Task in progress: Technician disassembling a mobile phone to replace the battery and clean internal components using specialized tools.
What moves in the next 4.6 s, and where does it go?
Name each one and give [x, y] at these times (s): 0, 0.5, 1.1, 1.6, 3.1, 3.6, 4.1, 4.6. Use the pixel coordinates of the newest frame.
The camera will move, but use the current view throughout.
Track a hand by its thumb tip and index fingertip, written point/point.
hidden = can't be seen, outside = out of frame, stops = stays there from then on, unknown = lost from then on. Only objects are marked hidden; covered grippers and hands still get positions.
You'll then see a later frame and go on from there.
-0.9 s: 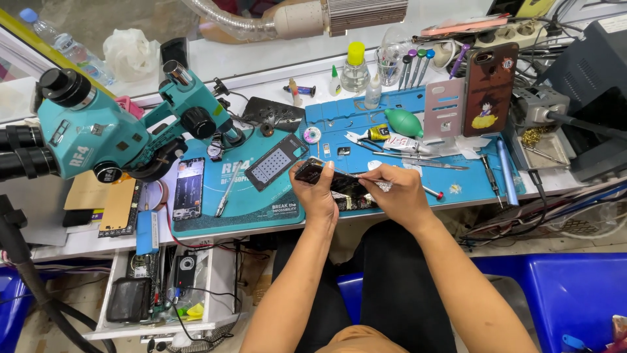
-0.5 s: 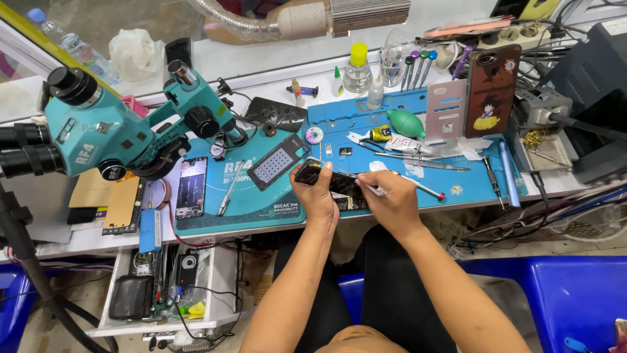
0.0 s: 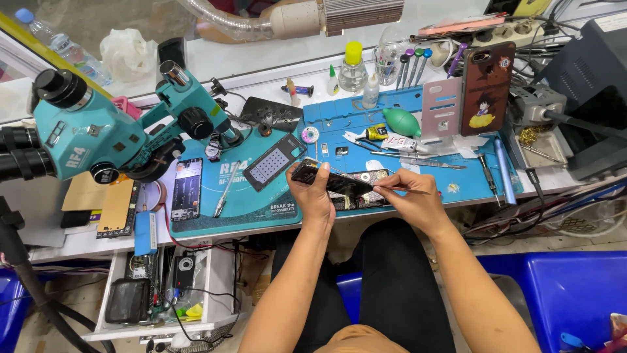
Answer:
phone screen and frame assembly with orange flex cable: [332, 180] [333, 181] [332, 180] [349, 185] [338, 175] [340, 177] [343, 179] [344, 181]
flat metal pry tool: [402, 189] [403, 189] [401, 184] hidden [403, 174] stops
thin metal tweezers: [398, 155] [398, 155] [398, 155] [398, 155] [398, 155] [398, 155] [389, 159] [363, 174]
left hand: [327, 165]/[303, 168] [326, 165]/[303, 168] [327, 167]/[300, 169] [327, 184]/[330, 168] [317, 165]/[345, 154] [318, 164]/[347, 159] [325, 164]/[351, 169] [328, 163]/[354, 172]
right hand: [377, 189]/[380, 186] [378, 188]/[381, 186] [385, 181]/[391, 174] [361, 198]/[355, 159] [352, 214]/[347, 199] [414, 184]/[411, 180] [403, 171]/[401, 166] [360, 175]/[354, 173]

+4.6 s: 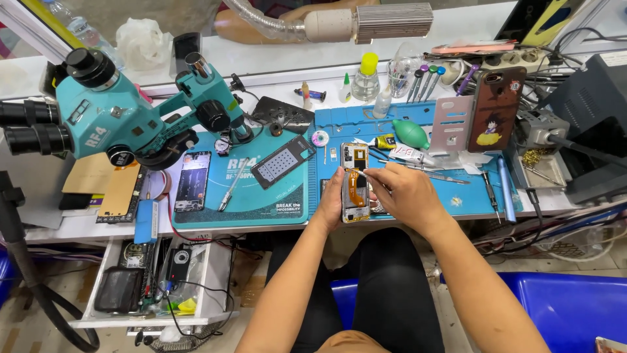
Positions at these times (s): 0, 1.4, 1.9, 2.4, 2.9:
phone screen and frame assembly with orange flex cable: [355, 182] [348, 176] [344, 172] [347, 172] [339, 167]
flat metal pry tool: [411, 182] [411, 182] [408, 177] [422, 149] [374, 164]
thin metal tweezers: [374, 177] [403, 164] [398, 163] [398, 163] hidden
left hand: [342, 164]/[365, 176] [330, 162]/[357, 162] [341, 167]/[342, 160] [366, 180]/[331, 158] [362, 178]/[327, 158]
right hand: [371, 178]/[365, 176] [414, 183]/[409, 177] [418, 191]/[419, 188] [416, 162]/[419, 160] [355, 162]/[359, 161]

